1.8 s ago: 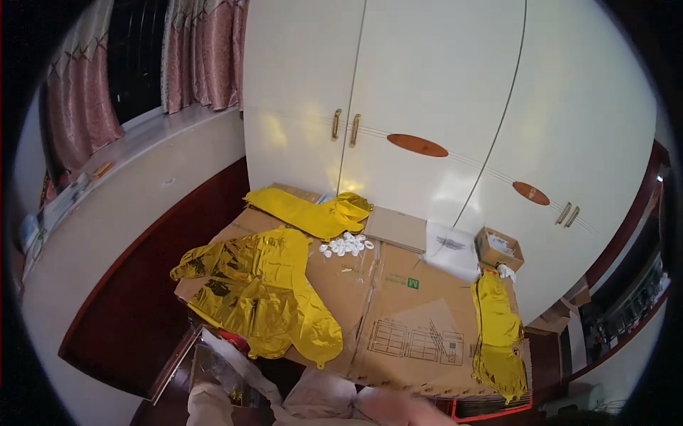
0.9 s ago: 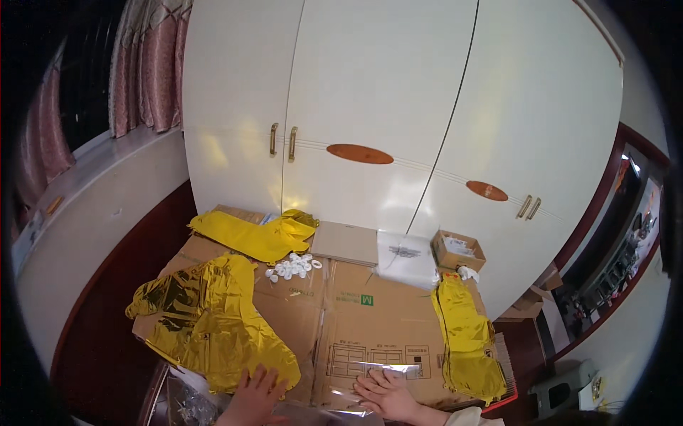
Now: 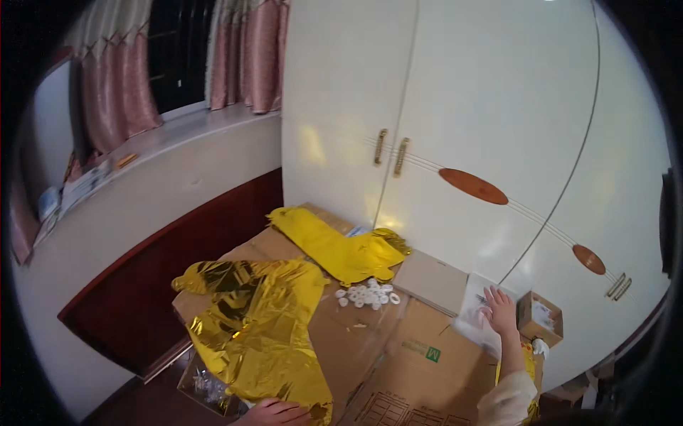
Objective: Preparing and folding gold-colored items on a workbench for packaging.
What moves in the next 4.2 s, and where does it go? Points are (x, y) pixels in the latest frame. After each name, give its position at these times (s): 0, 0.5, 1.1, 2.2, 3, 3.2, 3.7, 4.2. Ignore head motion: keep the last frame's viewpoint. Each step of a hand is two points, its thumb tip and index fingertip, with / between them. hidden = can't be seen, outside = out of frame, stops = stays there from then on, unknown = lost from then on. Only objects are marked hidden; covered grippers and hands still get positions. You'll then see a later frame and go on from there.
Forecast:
gold foil letter A balloon: (264, 341) (288, 380) (403, 375) (412, 360) stops
gold foil letter balloon with rounded end: (529, 373) (529, 373) (529, 373) (511, 412) (554, 410) (584, 407) (555, 413) outside
gold foil letter balloon with rounded end: hidden hidden hidden hidden outside outside (511, 421) (519, 409)
left hand: outside/(306, 418) outside outside/(387, 402) outside (495, 420)/(511, 389) (496, 422)/(512, 392) (512, 393)/(510, 416) (475, 373)/(482, 370)
right hand: (480, 311)/(487, 289) outside/(371, 405) (428, 413)/(429, 395) outside (576, 410)/(571, 409) unknown

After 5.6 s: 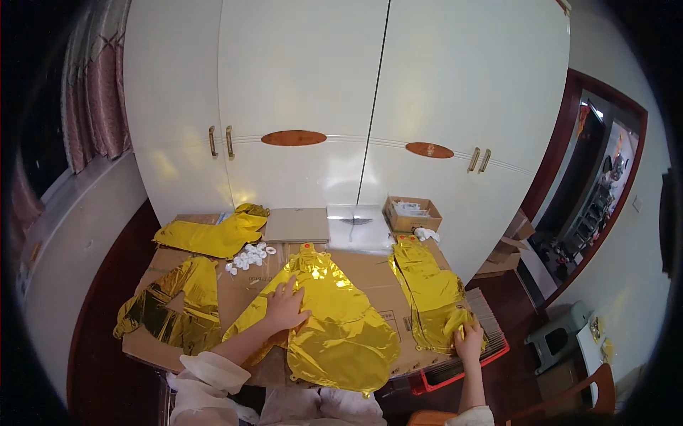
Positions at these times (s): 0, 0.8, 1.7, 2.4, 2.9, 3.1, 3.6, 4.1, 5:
left hand: (310, 315)/(302, 287) (312, 331)/(302, 299) (311, 325)/(304, 295) (323, 328)/(320, 226) outside outside outside outside unknown
right hand: (456, 332)/(466, 322) (463, 332)/(474, 319) (450, 346)/(470, 325) (455, 352)/(468, 329) (439, 337)/(464, 323) (443, 334)/(460, 327) (480, 327)/(481, 325) (454, 331)/(464, 313) (441, 323)/(452, 309)

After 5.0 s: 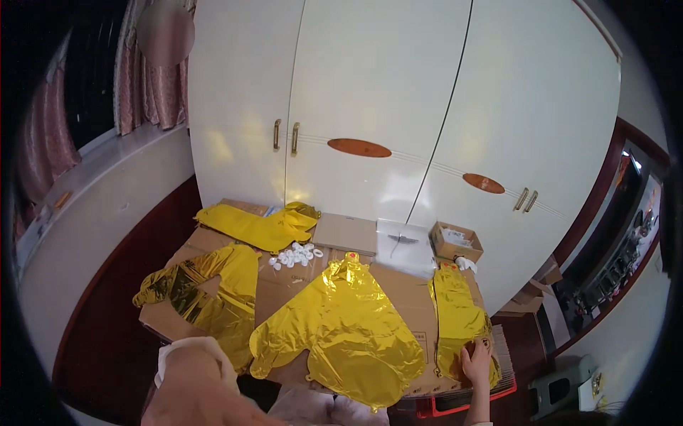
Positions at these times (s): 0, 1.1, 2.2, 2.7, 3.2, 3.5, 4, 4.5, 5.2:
gold foil letter balloon with red valve: (261, 231) (261, 231) (252, 226) (254, 225) (251, 223) (257, 226) (203, 182) (146, 159) (356, 245)
left hand: outside (263, 248)/(265, 247) (263, 241)/(263, 240) (260, 236)/(259, 239) (263, 239)/(260, 240) (257, 233)/(256, 234) (178, 202)/(178, 198) (126, 153)/(129, 147) (322, 219)/(326, 214)
right hand: (464, 352)/(476, 340) (288, 248)/(280, 242) (282, 247)/(282, 236) (284, 245)/(285, 245) (273, 232)/(278, 226) (282, 253)/(287, 233) (279, 255)/(286, 230) (271, 246)/(278, 212) (419, 238)/(419, 234)

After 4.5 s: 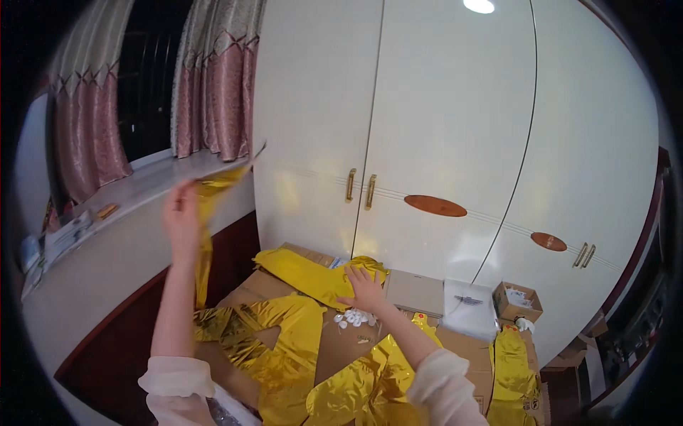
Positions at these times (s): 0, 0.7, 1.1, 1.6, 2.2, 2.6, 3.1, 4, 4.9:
gold foil letter balloon with red valve: (210, 197) (441, 315) (454, 392) (416, 393) stops
left hand: (188, 187)/(192, 181) (415, 294)/(419, 288) (398, 366)/(410, 364) (365, 409)/(371, 405) (377, 416)/(385, 401) (376, 424)/(386, 403) (375, 423)/(387, 400) (365, 409)/(382, 399) (377, 410)/(388, 396)
right hand: (337, 302)/(348, 267) (501, 310)/(500, 306) (489, 424)/(483, 420) outside outside outside outside outside outside

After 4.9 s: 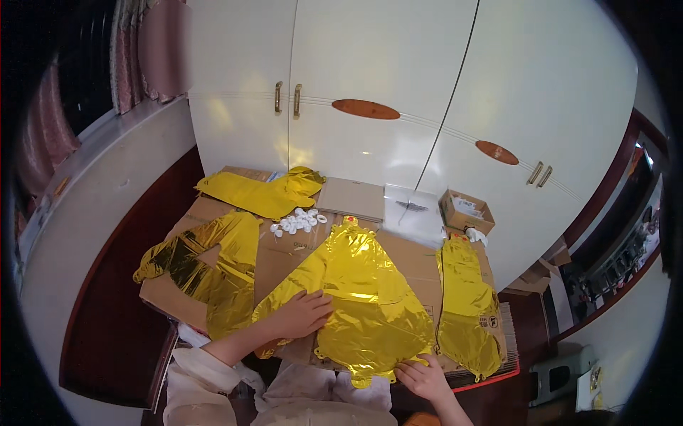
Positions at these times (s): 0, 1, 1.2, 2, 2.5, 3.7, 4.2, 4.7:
right hand: (405, 376)/(398, 371) (400, 375)/(399, 371) (402, 377)/(403, 364) (386, 284)/(394, 272) (384, 277)/(390, 259) (373, 301)/(374, 279) (369, 305)/(372, 268) unknown

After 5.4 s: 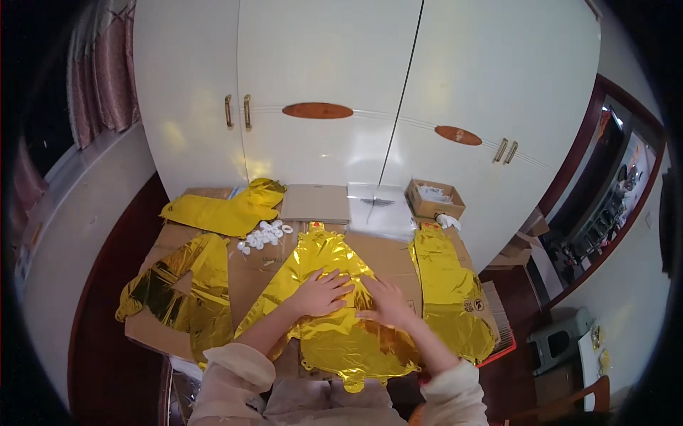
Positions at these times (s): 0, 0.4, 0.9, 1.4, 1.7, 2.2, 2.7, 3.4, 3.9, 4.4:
gold foil letter balloon with rounded end: hidden hidden hidden (386, 345) (386, 345) hidden hidden (382, 343) (363, 349) (342, 348)
gold foil letter balloon with red valve: (341, 317) (347, 319) (345, 319) (336, 320) (332, 320) (332, 318) (332, 319) (333, 319) (331, 314) (329, 309)
left hand: (344, 302)/(352, 286) (346, 309)/(357, 296) (346, 325)/(359, 296) (347, 327)/(359, 296) (343, 331)/(358, 295) unknown
right hand: (357, 314)/(364, 278) (412, 375)/(409, 382) (384, 378)/(388, 375) (331, 381)/(328, 375) (330, 385)/(329, 378) (355, 355)/(356, 337) (355, 369)/(356, 329) (400, 379)/(398, 386) (373, 377)/(377, 375) (365, 356)/(366, 338)

